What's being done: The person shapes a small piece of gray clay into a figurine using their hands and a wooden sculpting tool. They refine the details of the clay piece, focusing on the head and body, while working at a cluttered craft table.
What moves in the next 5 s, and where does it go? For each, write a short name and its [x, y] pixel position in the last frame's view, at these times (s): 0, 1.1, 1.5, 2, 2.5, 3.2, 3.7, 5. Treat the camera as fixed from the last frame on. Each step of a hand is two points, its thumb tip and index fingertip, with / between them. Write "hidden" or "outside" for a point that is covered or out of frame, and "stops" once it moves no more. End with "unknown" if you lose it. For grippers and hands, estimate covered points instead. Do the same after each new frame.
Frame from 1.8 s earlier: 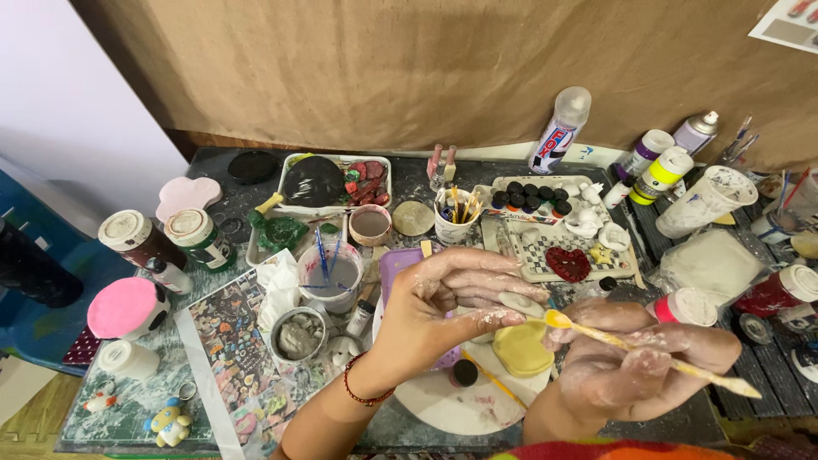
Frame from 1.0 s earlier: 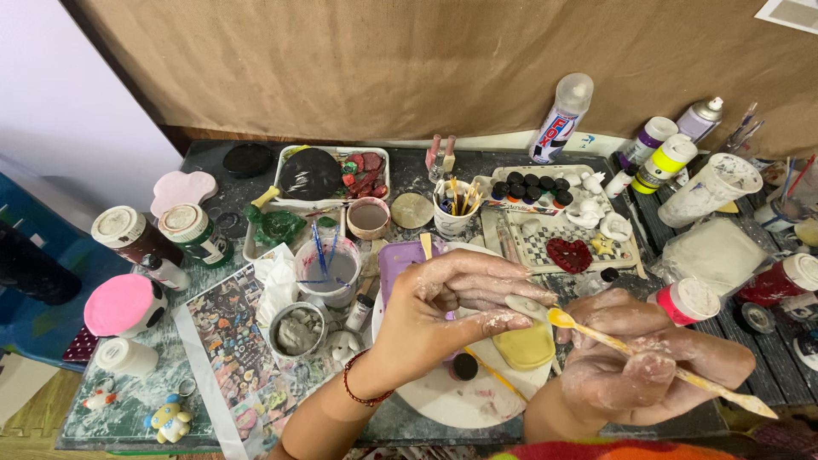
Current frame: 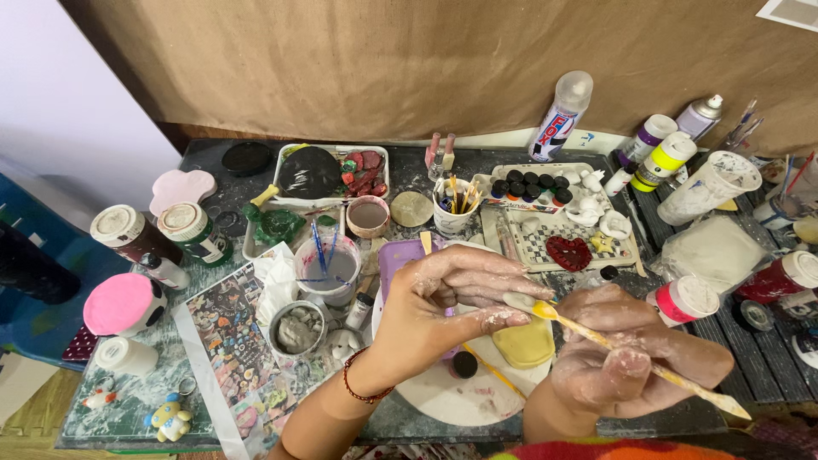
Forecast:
small gray clay figurine: [520, 302] [527, 307] [527, 306] [525, 304] [523, 298] [512, 281] [494, 270] [523, 270]
yellow-tipped wooden sculpting tool: [639, 359] [620, 380] [613, 380] [602, 375] [598, 370] [614, 281] [626, 255] [619, 333]
left hand: [509, 317]/[513, 270] [522, 329]/[526, 278] [521, 327]/[523, 273] [524, 325]/[523, 276] [520, 318]/[520, 269] [511, 293]/[503, 258] [491, 287]/[509, 234] [503, 278]/[518, 257]
right hand: [646, 347]/[651, 336] [631, 381]/[644, 368] [625, 386]/[647, 362] [611, 378]/[628, 362] [601, 367]/[619, 360] [492, 294]/[580, 294] [542, 299]/[602, 279] [624, 316]/[633, 307]

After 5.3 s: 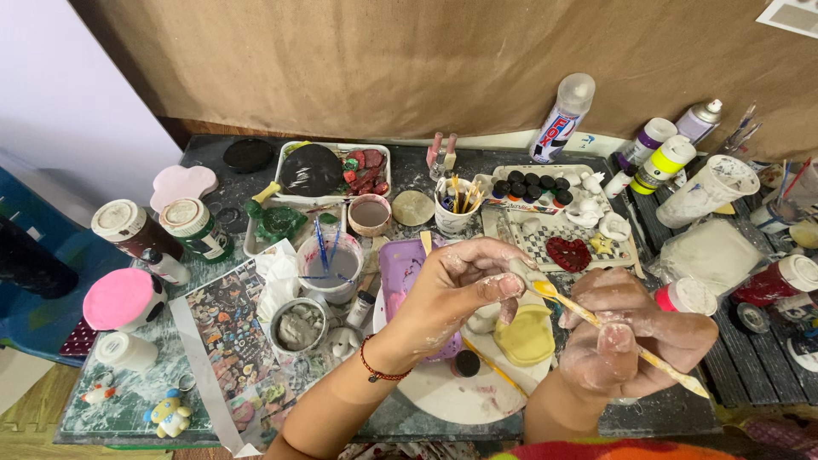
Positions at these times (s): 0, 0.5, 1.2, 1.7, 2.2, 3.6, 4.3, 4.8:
yellow-tipped wooden sculpting tool: [620, 339] [628, 342] [606, 349] [604, 355] [580, 359] [635, 278] [626, 275] [634, 285]
left hand: [511, 284]/[524, 264] [514, 288]/[521, 267] [511, 294]/[508, 266] [523, 303]/[506, 275] [510, 297]/[498, 279] [511, 296]/[514, 269] [516, 304]/[516, 269] [504, 286]/[520, 263]
right hand: [623, 317]/[649, 310] [633, 320]/[650, 314] [613, 336]/[628, 333] [606, 340]/[603, 340] [585, 347]/[603, 352] [545, 297]/[612, 299] [548, 290]/[603, 299] [552, 289]/[606, 299]

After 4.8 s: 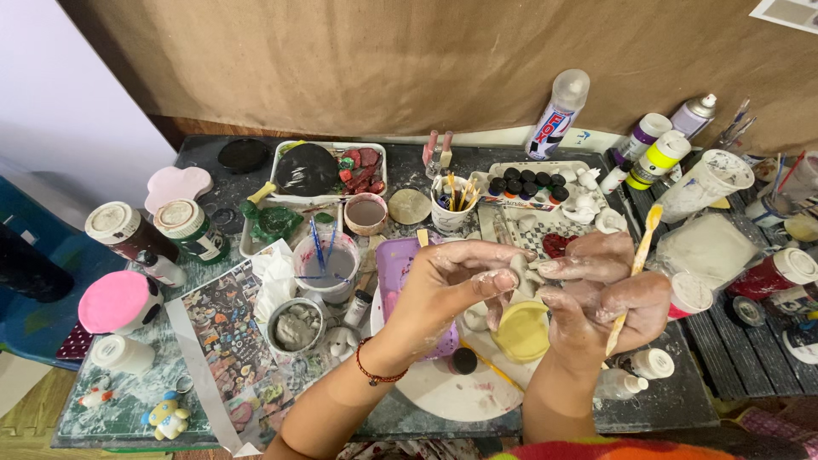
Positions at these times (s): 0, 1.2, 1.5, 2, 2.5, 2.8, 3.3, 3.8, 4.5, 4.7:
small gray clay figurine: [523, 273] [520, 279] [505, 260] [495, 250] [490, 247] [496, 254] [507, 259] [518, 272] [510, 249] [509, 248]
yellow-tipped wooden sculpting tool: [633, 279] [633, 311] [629, 259] [594, 246] [582, 253] [584, 247] [590, 244] [646, 284] [564, 334] [565, 337]
left hand: [503, 281]/[518, 259] [502, 275]/[525, 268] [499, 270]/[514, 244] [486, 267]/[483, 236] [474, 257]/[482, 227] [485, 269]/[476, 207] [488, 266]/[501, 233] [495, 274]/[523, 251] [490, 261]/[499, 234] [496, 264]/[508, 232]
right hand: [551, 284]/[605, 293] [533, 286]/[570, 305] [550, 284]/[605, 275] [501, 269]/[567, 270] [498, 266]/[559, 275] [505, 270]/[565, 270] [526, 275]/[569, 263] [669, 299]/[636, 275] [540, 321]/[557, 313] [537, 321]/[561, 319]

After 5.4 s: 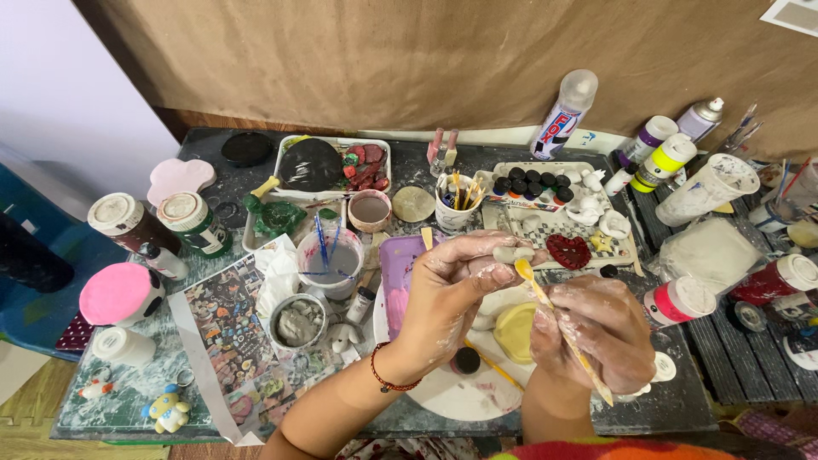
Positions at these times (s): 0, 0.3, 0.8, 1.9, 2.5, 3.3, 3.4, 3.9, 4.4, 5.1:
small gray clay figurine: [513, 254] [512, 253] [511, 273] [518, 284] [530, 289] [529, 293] [529, 293] [531, 299] [532, 296] [538, 296]
yellow-tipped wooden sculpting tool: [564, 331] [564, 330] [639, 269] [669, 279] [648, 275] [642, 281] [641, 283] [652, 286] [654, 284] [654, 323]
left hand: [506, 276]/[506, 245] [504, 275]/[505, 244] [492, 276]/[516, 283] [494, 295]/[519, 307] [509, 297]/[536, 301] [514, 300]/[540, 297] [510, 301]/[536, 293] [509, 303]/[534, 301] [514, 300]/[529, 315] [524, 311]/[538, 297]
right hand: [541, 318]/[577, 319] [542, 312]/[581, 317] [638, 273]/[629, 266] [664, 273]/[661, 272] [654, 265]/[649, 273] [638, 275]/[644, 272] [638, 276]/[644, 273] [642, 279]/[655, 277] [644, 276]/[658, 275] [646, 294]/[675, 302]

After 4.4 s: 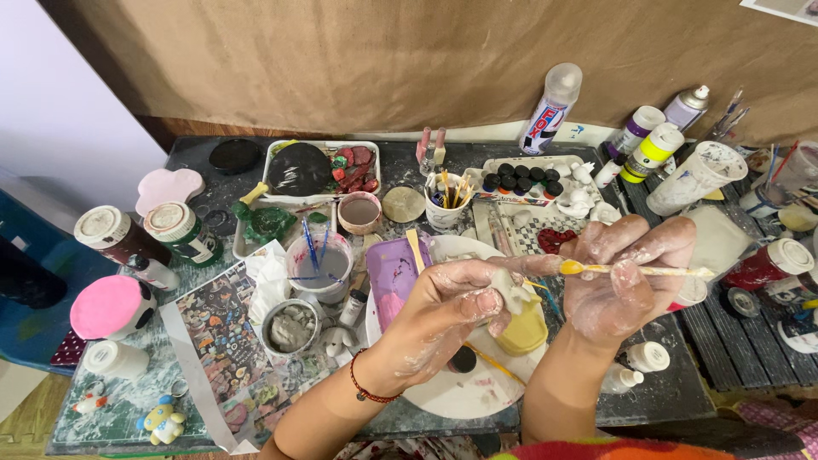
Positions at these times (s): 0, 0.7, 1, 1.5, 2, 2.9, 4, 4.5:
small gray clay figurine: [511, 290] [517, 290] [518, 287] [508, 274] [505, 280] [506, 280] [494, 264] [490, 265]
yellow-tipped wooden sculpting tool: [636, 270] [637, 308] [634, 303] [639, 315] [552, 357] [552, 355] [553, 350] [559, 350]
left hand: [492, 295]/[509, 309] [504, 305]/[518, 290] [507, 306]/[520, 284] [501, 290]/[514, 280] [498, 305]/[490, 274] [497, 300]/[487, 272] [486, 287]/[486, 274] [484, 279]/[478, 276]
right hand: [625, 262]/[640, 260] [626, 280]/[658, 286] [619, 280]/[652, 284] [628, 308]/[649, 291] [550, 342]/[580, 357] [541, 330]/[574, 351] [547, 326]/[575, 336] [552, 326]/[574, 336]

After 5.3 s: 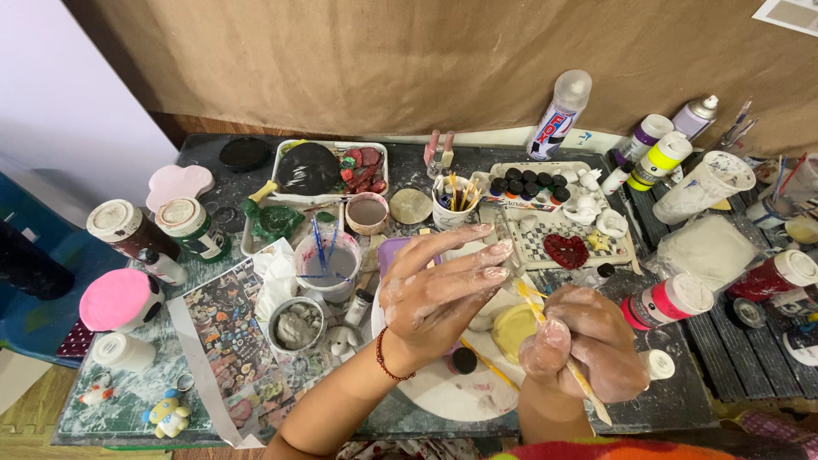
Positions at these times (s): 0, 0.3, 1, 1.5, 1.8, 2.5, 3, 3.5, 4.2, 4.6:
small gray clay figurine: [507, 270] [508, 271] [513, 268] [512, 277] [514, 275] [521, 282] [524, 280] [511, 269] [503, 274] [501, 273]
yellow-tipped wooden sculpting tool: [564, 351] [594, 345] [665, 284] [616, 270] [621, 276] [640, 305] [631, 292] [654, 281] [581, 336] [568, 336]
left hand: [504, 281]/[495, 274] [500, 283]/[498, 273] [510, 289]/[519, 256] [513, 299]/[516, 262] [508, 301]/[516, 260] [510, 310]/[519, 268] [508, 294]/[525, 270] [500, 288]/[505, 259] [498, 291]/[477, 236] [499, 292]/[477, 238]
right hand: [560, 326]/[571, 339] [596, 323]/[622, 334] [591, 311]/[639, 289] [537, 290]/[596, 299] [536, 294]/[599, 300] [537, 296]/[592, 326] [540, 291]/[597, 306] [662, 334]/[629, 284] [587, 353]/[584, 319] [577, 352]/[611, 335]

